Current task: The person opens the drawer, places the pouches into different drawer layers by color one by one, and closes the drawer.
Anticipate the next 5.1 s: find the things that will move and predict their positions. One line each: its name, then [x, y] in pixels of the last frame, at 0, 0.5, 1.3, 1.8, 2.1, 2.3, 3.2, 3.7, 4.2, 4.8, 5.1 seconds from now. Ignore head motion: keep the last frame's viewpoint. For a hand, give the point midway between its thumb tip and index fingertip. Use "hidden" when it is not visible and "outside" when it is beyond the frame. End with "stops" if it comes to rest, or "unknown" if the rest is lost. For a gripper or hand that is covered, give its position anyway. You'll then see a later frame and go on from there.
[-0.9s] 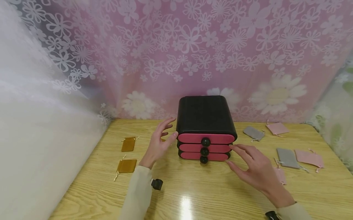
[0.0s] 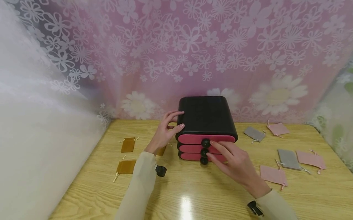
pink drawer with black knob: [206, 139] [206, 139] [206, 141] [207, 143] [207, 144] [207, 145] [207, 148] [208, 150] stops
right hand: [212, 150] [207, 146] [207, 147] [208, 151] [208, 153] [208, 154] [209, 161] [209, 165] [210, 168] [227, 167] [240, 164]

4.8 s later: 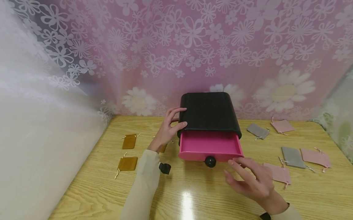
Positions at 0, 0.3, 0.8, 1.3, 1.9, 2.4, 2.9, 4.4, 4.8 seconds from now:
pink drawstring pouch: [277, 173] [277, 173] [277, 173] [277, 173] [277, 173] [277, 173] [275, 173] [270, 163] [270, 149]
right hand: [231, 168] [245, 164] [263, 157] [271, 155] [279, 160] [282, 171] [283, 173] [284, 158] [285, 145]

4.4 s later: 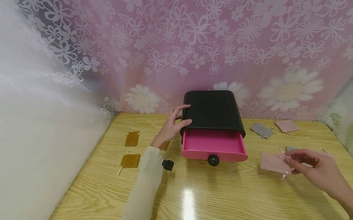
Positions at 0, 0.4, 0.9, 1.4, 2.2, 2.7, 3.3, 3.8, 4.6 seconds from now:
pink drawstring pouch: [275, 163] [276, 149] [270, 136] [248, 131] [220, 140] [217, 144] [210, 147] stops
right hand: [289, 158] [291, 145] [287, 135] [267, 130] [234, 138] [230, 140] [223, 142] [232, 139] [254, 140]

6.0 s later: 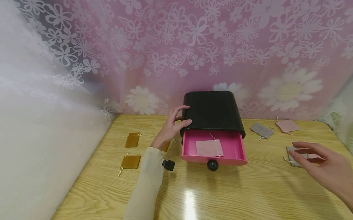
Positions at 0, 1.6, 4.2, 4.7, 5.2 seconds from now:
right hand: [295, 148] [328, 147] unknown

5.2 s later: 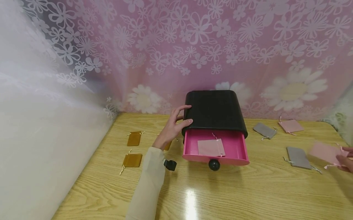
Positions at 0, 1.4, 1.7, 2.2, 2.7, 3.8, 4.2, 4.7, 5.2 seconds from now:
pink drawstring pouch: hidden [289, 142] [283, 142] [273, 139] [262, 138] [230, 138] [221, 142] [218, 145] [218, 146]

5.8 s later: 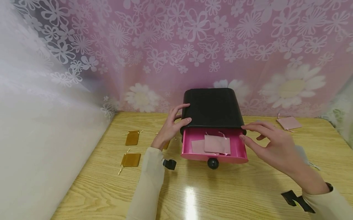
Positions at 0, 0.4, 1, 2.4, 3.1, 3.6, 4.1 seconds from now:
right hand: [244, 134] [261, 130] [277, 122] [295, 117] [296, 121] [297, 125] [299, 128]

